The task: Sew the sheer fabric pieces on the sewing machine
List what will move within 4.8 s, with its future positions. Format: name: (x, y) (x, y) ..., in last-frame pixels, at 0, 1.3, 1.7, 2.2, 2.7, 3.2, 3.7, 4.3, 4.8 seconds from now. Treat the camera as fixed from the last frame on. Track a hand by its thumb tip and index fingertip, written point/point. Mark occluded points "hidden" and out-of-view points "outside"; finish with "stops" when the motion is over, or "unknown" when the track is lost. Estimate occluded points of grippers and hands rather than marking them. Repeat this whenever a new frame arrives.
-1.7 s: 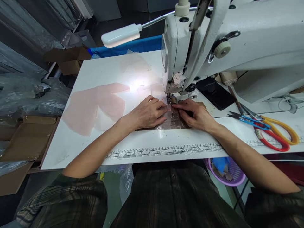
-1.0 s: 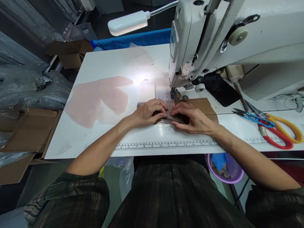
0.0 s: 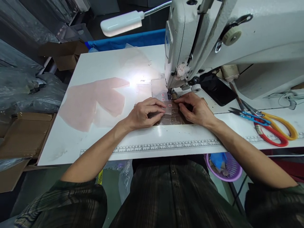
sheer pale pink fabric piece: (154, 99) (153, 96) (152, 94) (152, 93) (151, 90) (151, 86) (151, 83) (148, 78) (144, 65)
left hand: (163, 115)/(166, 116) (164, 123)/(167, 120) (163, 121)/(167, 116) (165, 119)/(168, 110) (164, 116)/(168, 104) (163, 113)/(169, 100) (163, 110)/(166, 96) (156, 66)/(151, 78) (146, 61)/(147, 59)
right hand: (180, 105)/(173, 104) (176, 109)/(169, 106) (176, 110)/(169, 107) (177, 111)/(168, 107) (176, 110)/(168, 105) (181, 105)/(173, 101) (182, 98)/(179, 98) (179, 104)/(176, 98) (179, 104)/(174, 98)

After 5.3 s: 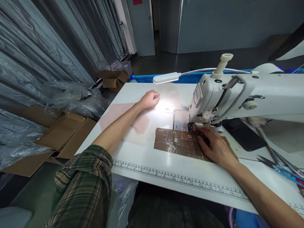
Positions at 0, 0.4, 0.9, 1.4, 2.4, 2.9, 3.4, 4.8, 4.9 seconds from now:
sheer pale pink fabric piece: hidden hidden hidden (121, 119) (123, 119) (123, 119) (124, 117) (165, 188) (170, 189)
left hand: (158, 100)/(161, 99) (162, 100)/(162, 100) (166, 101)/(166, 96) (117, 108)/(116, 108) (114, 112)/(114, 113) (113, 113)/(106, 103) (115, 114)/(114, 108) (196, 175)/(196, 177) (195, 169)/(196, 170)

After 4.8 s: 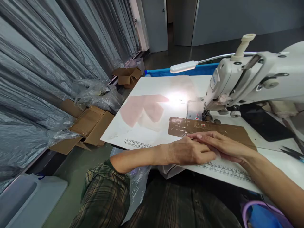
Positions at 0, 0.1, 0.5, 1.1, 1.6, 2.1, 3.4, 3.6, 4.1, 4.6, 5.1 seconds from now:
sheer pale pink fabric piece: (178, 163) (183, 164) (197, 151) (203, 149) (202, 143) (201, 131) (204, 133) (202, 133) (205, 133) (206, 129) (189, 124)
left hand: (208, 153)/(208, 157) (208, 149)/(208, 151) (203, 142)/(211, 134) (197, 139)/(198, 131) (202, 130)/(201, 128) (191, 111)/(186, 112) (188, 121)/(184, 118) (187, 120)/(183, 120) (203, 163)/(213, 140) (189, 113)/(197, 118) (187, 123)/(184, 110)

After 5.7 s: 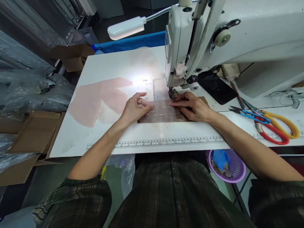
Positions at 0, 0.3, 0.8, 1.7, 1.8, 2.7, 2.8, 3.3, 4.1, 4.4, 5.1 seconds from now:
sheer pale pink fabric piece: (160, 106) (160, 105) (159, 106) (159, 106) (158, 106) (159, 105) (158, 105) (158, 103) (157, 98) (157, 97) (154, 94)
left hand: (154, 107)/(147, 95) (155, 112)/(148, 96) (152, 107)/(144, 92) (152, 108)/(145, 94) (152, 108)/(145, 95) (166, 102)/(169, 96) (167, 103)/(169, 95) (166, 105)/(170, 97) (167, 112)/(168, 107) (167, 110)/(168, 103) (165, 114)/(166, 117)
right hand: (181, 108)/(170, 106) (179, 111)/(168, 109) (177, 110)/(167, 106) (181, 111)/(170, 111) (181, 114)/(171, 114) (178, 111)/(168, 106) (178, 110)/(167, 106) (178, 111)/(167, 106) (178, 111)/(168, 105) (179, 110)/(168, 105) (177, 108)/(168, 102)

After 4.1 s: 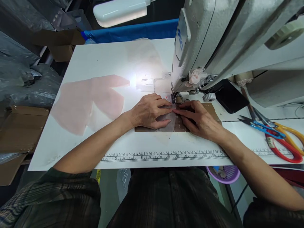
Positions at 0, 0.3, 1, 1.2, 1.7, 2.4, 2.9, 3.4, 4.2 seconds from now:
sheer pale pink fabric piece: (158, 103) (159, 101) (155, 99) (155, 99) (155, 98) (157, 94) (157, 94) (156, 93) (155, 91)
left hand: (170, 120)/(170, 113) (170, 117)/(171, 109) (168, 123)/(168, 125) (169, 124)/(170, 124) (169, 124)/(171, 119) (172, 116)/(172, 116) (170, 115)/(171, 116) (169, 115)/(170, 117) (167, 117)/(172, 111)
right hand: (182, 119)/(171, 112) (183, 119)/(171, 112) (181, 116)/(171, 108) (181, 117)/(171, 110) (181, 117)/(172, 109) (188, 107)/(179, 105) (187, 109)/(179, 105) (183, 116)/(171, 113) (180, 115)/(171, 109)

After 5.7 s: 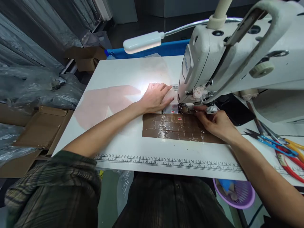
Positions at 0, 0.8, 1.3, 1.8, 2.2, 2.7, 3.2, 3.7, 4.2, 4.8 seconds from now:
sheer pale pink fabric piece: (159, 91) (152, 73) (149, 75) (150, 74) (149, 73) stops
sheer pale pink fabric piece: hidden hidden hidden hidden hidden (103, 107) (101, 108) (178, 167) (174, 129) (168, 148)
left hand: (172, 98)/(170, 93) (145, 81)/(151, 76) (145, 88)/(141, 91) (151, 87)/(148, 79) (139, 78)/(137, 74) (93, 100)/(93, 99) (103, 104)/(107, 104) (181, 160)/(180, 149) (155, 115)/(159, 104) (165, 122)/(165, 124)
right hand: (197, 114)/(196, 120) (196, 114)/(191, 114) unknown

